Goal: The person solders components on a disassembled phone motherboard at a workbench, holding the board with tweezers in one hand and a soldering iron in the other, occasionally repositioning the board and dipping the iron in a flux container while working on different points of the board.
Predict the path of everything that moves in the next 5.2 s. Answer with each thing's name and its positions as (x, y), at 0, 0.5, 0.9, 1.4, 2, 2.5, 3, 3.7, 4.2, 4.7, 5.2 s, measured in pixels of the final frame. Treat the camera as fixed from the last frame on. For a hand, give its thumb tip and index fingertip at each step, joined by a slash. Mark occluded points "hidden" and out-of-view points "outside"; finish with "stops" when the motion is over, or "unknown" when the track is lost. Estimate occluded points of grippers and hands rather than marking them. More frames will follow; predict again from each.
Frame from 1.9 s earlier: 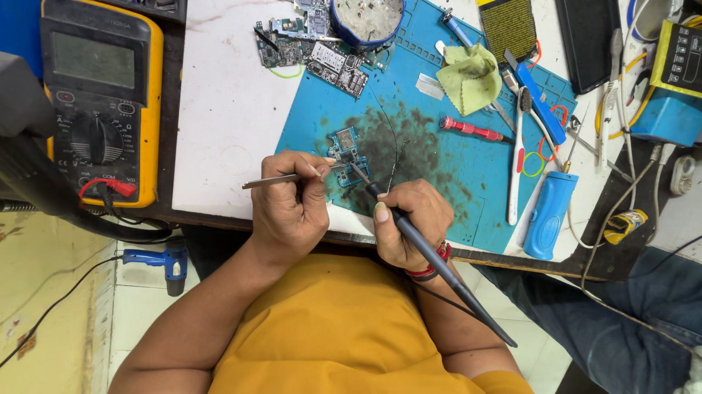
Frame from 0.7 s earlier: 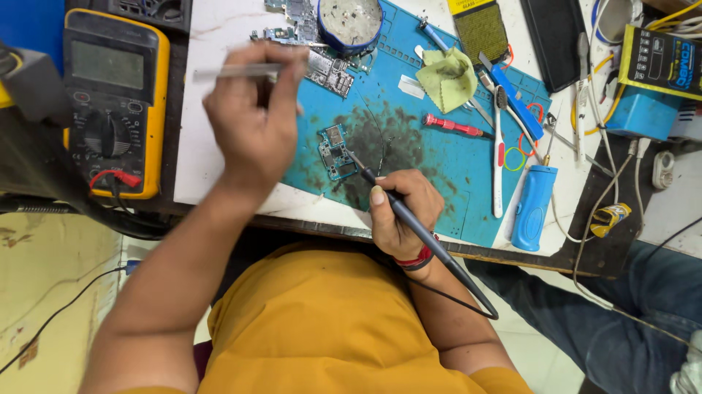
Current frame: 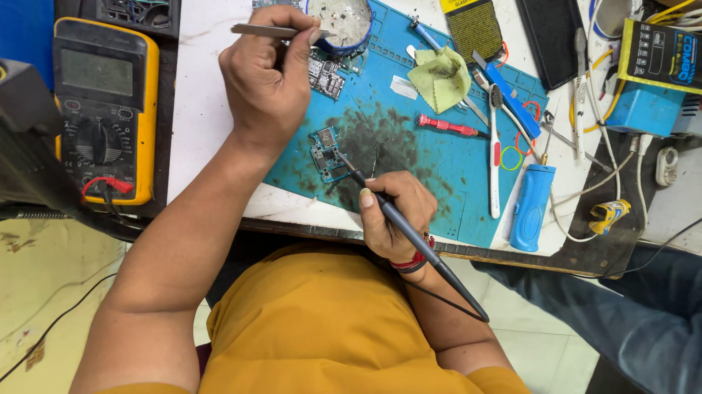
metal tweezers: (281, 32) (277, 44) (271, 41) (257, 134) (271, 167) stops
dark grey soldering iron: (407, 229) (407, 235) (404, 236) (411, 237) (404, 235) (401, 234) (400, 235) (401, 235) (411, 241) (400, 242) (401, 242)
left hand: (313, 26)/(309, 24) (310, 39)/(304, 36) (304, 31)/(300, 35) (299, 130)/(288, 124) (303, 160)/(291, 157) (303, 162)/(289, 159) (301, 161)/(287, 158) (303, 161)/(289, 158) stops
right hand: (367, 188)/(374, 184) (365, 193)/(373, 189) (362, 194)/(369, 190) (370, 196)/(375, 193) (362, 194)/(368, 195) (357, 195)/(364, 195) (357, 194)/(364, 197) (359, 195)/(365, 199) (366, 203)/(369, 194) (357, 203)/(364, 200) (359, 203)/(366, 199)

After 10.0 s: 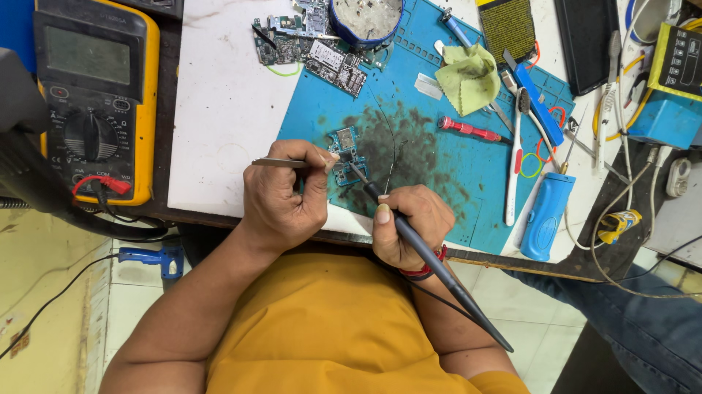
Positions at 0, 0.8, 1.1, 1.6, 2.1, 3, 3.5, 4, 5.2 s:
dark grey soldering iron: (421, 247) (419, 250) (418, 250) (413, 251) (408, 253) (408, 252) (408, 252) (402, 225) (424, 240)
right hand: (384, 200)/(388, 200) (383, 203)/(388, 201) (382, 202)/(386, 201) (380, 204)/(386, 203) (378, 206)/(384, 204) (378, 205)/(384, 204) (377, 204)/(383, 204) (373, 196)/(394, 186) (372, 196)/(387, 192)

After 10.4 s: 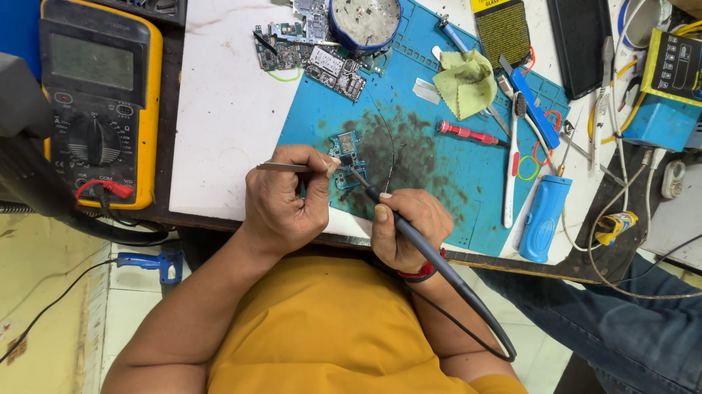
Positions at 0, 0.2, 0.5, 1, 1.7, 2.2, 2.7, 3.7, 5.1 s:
dark grey soldering iron: (423, 245) (422, 244) (426, 241) (426, 241) (406, 256) (416, 251) (410, 245) (405, 241) (415, 239)
right hand: (379, 199)/(388, 196) (376, 198)/(386, 195) (376, 197)/(386, 193) (378, 194)/(387, 193) (362, 208)/(374, 198) (379, 202)/(385, 201) (373, 201)/(379, 198) (370, 197)/(376, 197) (380, 196)/(384, 194)

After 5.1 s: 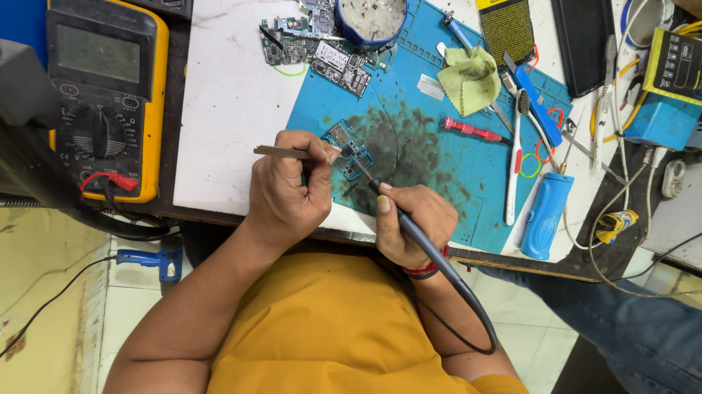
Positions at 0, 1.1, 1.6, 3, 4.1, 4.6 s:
metal tweezers: (299, 154) (299, 156) (300, 156) (296, 160) (299, 161) (285, 148)
dark grey soldering iron: (419, 235) (416, 236) (416, 237) (413, 238) (413, 240) (379, 190)
left hand: (333, 153)/(315, 149) (333, 154)/(317, 152) (335, 154)/(318, 152) (328, 153)/(314, 151) (331, 154)/(317, 152) (318, 146)/(302, 137)
right hand: (384, 193)/(388, 191) (377, 192)/(383, 190) (378, 193)/(383, 192) (381, 202)/(387, 194) (381, 203)/(386, 196) (354, 178)/(364, 147)

